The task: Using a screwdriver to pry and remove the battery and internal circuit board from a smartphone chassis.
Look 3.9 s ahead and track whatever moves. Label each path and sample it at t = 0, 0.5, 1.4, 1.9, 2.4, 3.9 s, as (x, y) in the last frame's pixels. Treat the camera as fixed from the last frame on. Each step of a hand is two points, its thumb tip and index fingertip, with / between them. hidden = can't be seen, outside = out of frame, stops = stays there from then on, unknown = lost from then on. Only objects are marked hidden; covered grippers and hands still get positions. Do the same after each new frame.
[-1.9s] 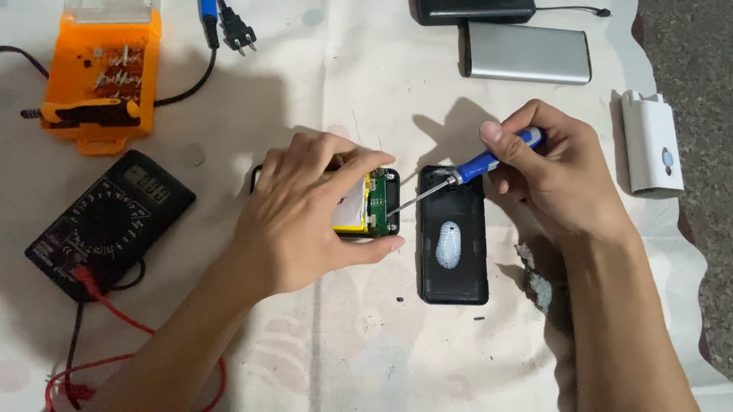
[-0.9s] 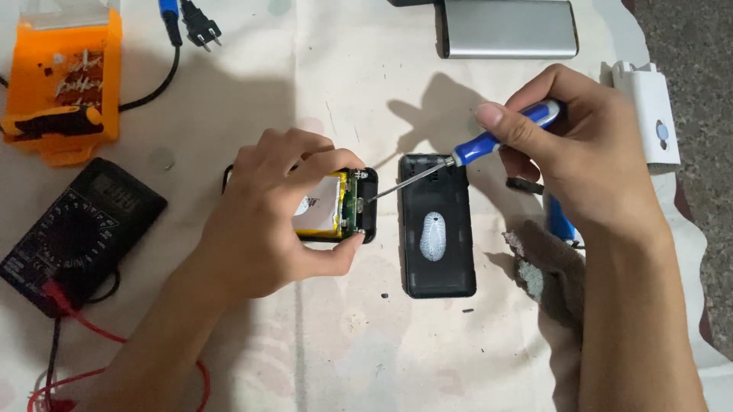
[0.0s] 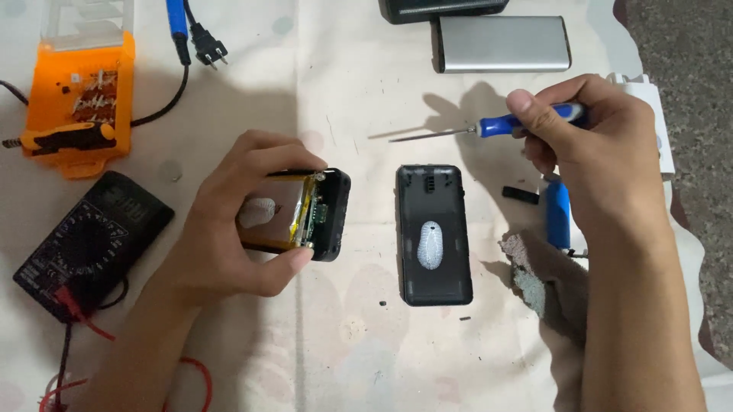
opened black power bank with battery and green circuit board: (283, 213) (308, 226) (293, 225) (291, 234) (293, 224) (309, 264)
blue-handled screwdriver: (489, 127) (466, 177) (516, 131) (495, 141) (515, 140) (457, 221)
left hand: (302, 250)/(318, 166) (354, 269)/(358, 203) (243, 169)/(334, 186) (276, 169)/(332, 192) (330, 263)/(345, 210) (348, 270)/(354, 262)
right hand: (516, 93)/(531, 114) (475, 167)/(504, 146) (549, 91)/(560, 114) (526, 104)/(539, 117) (554, 104)/(563, 121) (447, 194)/(478, 180)

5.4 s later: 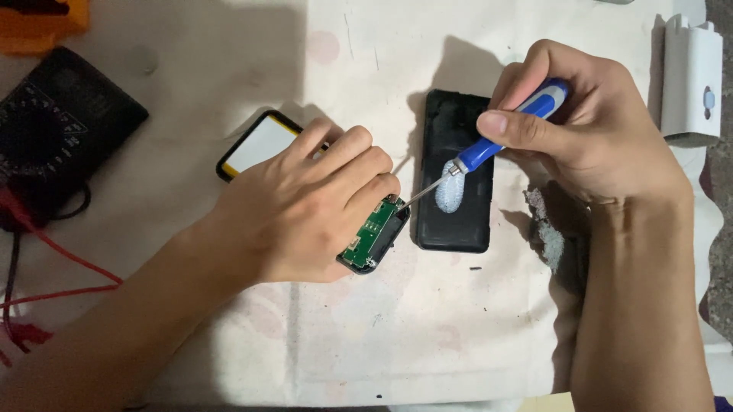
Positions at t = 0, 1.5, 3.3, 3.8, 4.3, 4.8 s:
opened black power bank with battery and green circuit board: (314, 191) (319, 188) (316, 222) (273, 184) (189, 235) (297, 220)
blue-handled screwdriver: (481, 151) (500, 146) (632, 181) (590, 204) (635, 164) (602, 140)
left hand: (362, 231)/(379, 187) (377, 239)/(382, 178) (312, 248)/(371, 184) (277, 204)/(337, 148) unknown
right hand: (482, 121)/(514, 118) (497, 144)/(528, 117) (723, 193)/outside (675, 157)/(613, 233) outside (712, 120)/(697, 103)

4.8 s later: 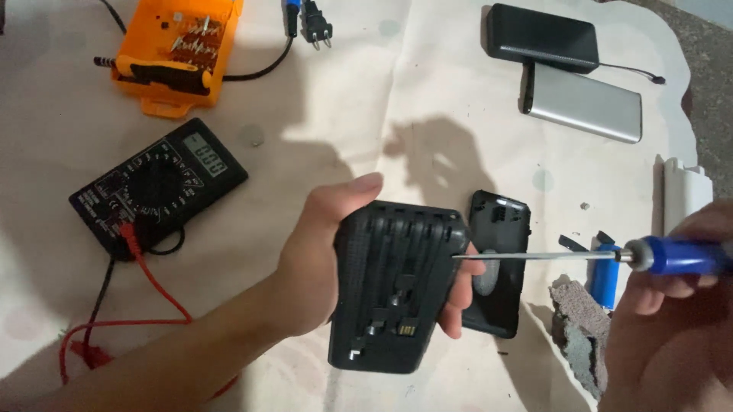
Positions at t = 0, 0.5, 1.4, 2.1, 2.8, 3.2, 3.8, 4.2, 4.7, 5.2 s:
opened black power bank with battery and green circuit board: (395, 286) (383, 271) (392, 243) (460, 246) (425, 252) (408, 242) (402, 249) (408, 239) (395, 227) (427, 231)
blue-handled screwdriver: (628, 255) (585, 217) (553, 268) (525, 240) (492, 250) (446, 269) (450, 296) (425, 328) (423, 334) (467, 280)
left hand: (374, 176)/(473, 268) (371, 158)/(453, 240) (353, 145)/(407, 149) (408, 188)/(446, 160) (427, 211)/(442, 171) (408, 180)/(395, 201) (407, 181)/(374, 214) (393, 173)/(350, 206) (383, 175)/(365, 193) (420, 227)/(443, 146)
right hand: (714, 258)/(701, 241) (681, 201)/(657, 189) (543, 226)/(543, 198) (479, 242)/(467, 213) (403, 313)/(453, 211) (383, 325)/(413, 198) (392, 318)/(397, 235) (400, 310)/(371, 255) (390, 308)/(375, 270) (376, 309)/(444, 193)

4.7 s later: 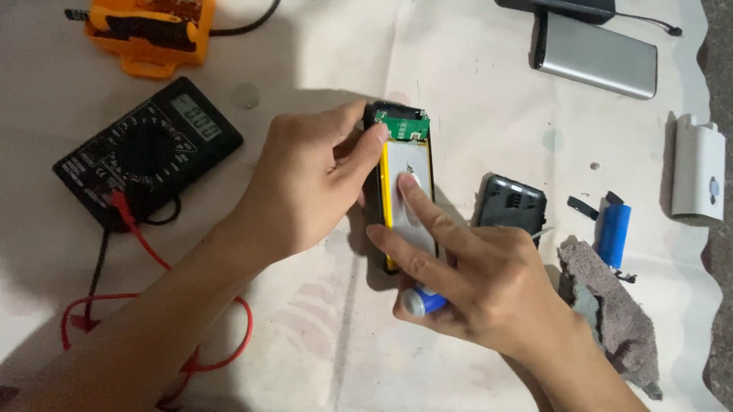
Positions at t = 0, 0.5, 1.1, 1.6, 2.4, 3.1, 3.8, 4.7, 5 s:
opened black power bank with battery and green circuit board: (402, 190) (437, 193) (438, 218) (438, 216) (456, 230) (439, 221) (475, 214) (474, 202) (471, 197)
blue-handled screwdriver: (433, 299) (478, 242) (494, 235) (490, 219) (503, 214) (557, 235) (564, 292) (707, 254) (663, 216)
left hand: (388, 134)/(369, 154) (431, 187)/(454, 98) (430, 222)/(455, 116) (437, 206)/(455, 114) (463, 222)/(493, 120) (464, 172)/(517, 137) (469, 205)/(517, 179) (456, 194)/(505, 167) (451, 187)/(502, 160)
right hand: (397, 274)/(382, 235) (384, 275)/(454, 151) (413, 245)/(470, 180) (436, 226)/(464, 180) (466, 219)/(485, 190) (494, 202)/(499, 186) (515, 214)/(511, 220) outside/(720, 198) outside/(716, 210)

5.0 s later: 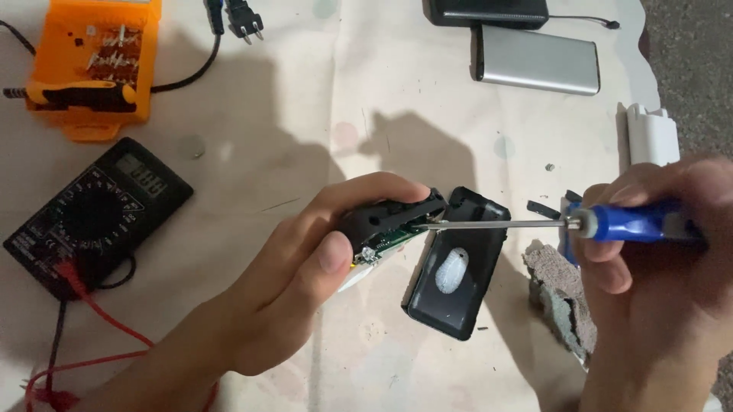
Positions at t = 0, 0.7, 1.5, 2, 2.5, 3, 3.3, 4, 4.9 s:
opened black power bank with battery and green circuit board: (380, 235) (349, 225) (350, 220) (364, 235) (357, 252) (342, 256) (336, 258) (320, 259) (327, 246)
blue-handled screwdriver: (586, 223) (528, 214) (488, 224) (486, 256) (490, 259) (484, 254) (482, 252) (465, 249) (461, 238)
left hand: (345, 234)/(416, 190) (315, 223)/(387, 173) (334, 226)/(390, 177) (345, 233)/(407, 193) (336, 221)/(409, 210) (335, 199)/(408, 203) (329, 197)/(406, 200) (325, 181)/(402, 199) (343, 164)/(412, 186)
right hand: (684, 175)/(632, 212) (555, 234)/(554, 192) (475, 247)/(461, 206) (439, 251)/(422, 225) (435, 252)/(432, 234) (426, 241)/(421, 228) (433, 240)/(420, 227) (418, 236)/(406, 229) (414, 228)/(412, 214)

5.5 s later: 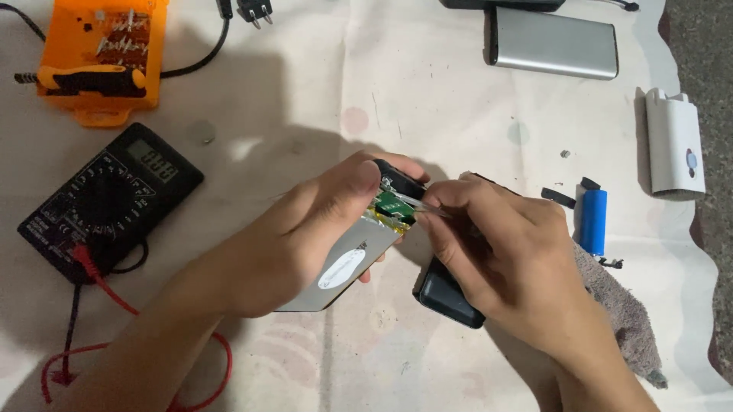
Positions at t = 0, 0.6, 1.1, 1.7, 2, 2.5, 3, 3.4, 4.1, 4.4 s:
opened black power bank with battery and green circuit board: (352, 238) (362, 229) (375, 222) (386, 217) (381, 213) (390, 241) (387, 245) (389, 258) (391, 245) (391, 246)
blue-handled screwdriver: (475, 231) (470, 233) (476, 240) (474, 248) (472, 256) (472, 306) (470, 326) (482, 345) (479, 350) (479, 350)
left hand: (372, 170)/(427, 187) (369, 173)/(430, 193) (367, 193)/(429, 190) (373, 208)/(435, 192) (351, 190)/(428, 192) (356, 241)/(431, 199) (351, 253)/(435, 208) (333, 258)/(440, 219) (337, 228)/(439, 214) (337, 227)/(441, 215)
right hand: (431, 221)/(434, 208) (434, 226)/(433, 215) (432, 234)/(428, 220) (438, 230)/(436, 224) (424, 234)/(430, 223) (419, 247)/(435, 247) (415, 257)/(440, 268) (408, 278)/(427, 274) (402, 285)/(424, 275) (404, 285)/(424, 275)

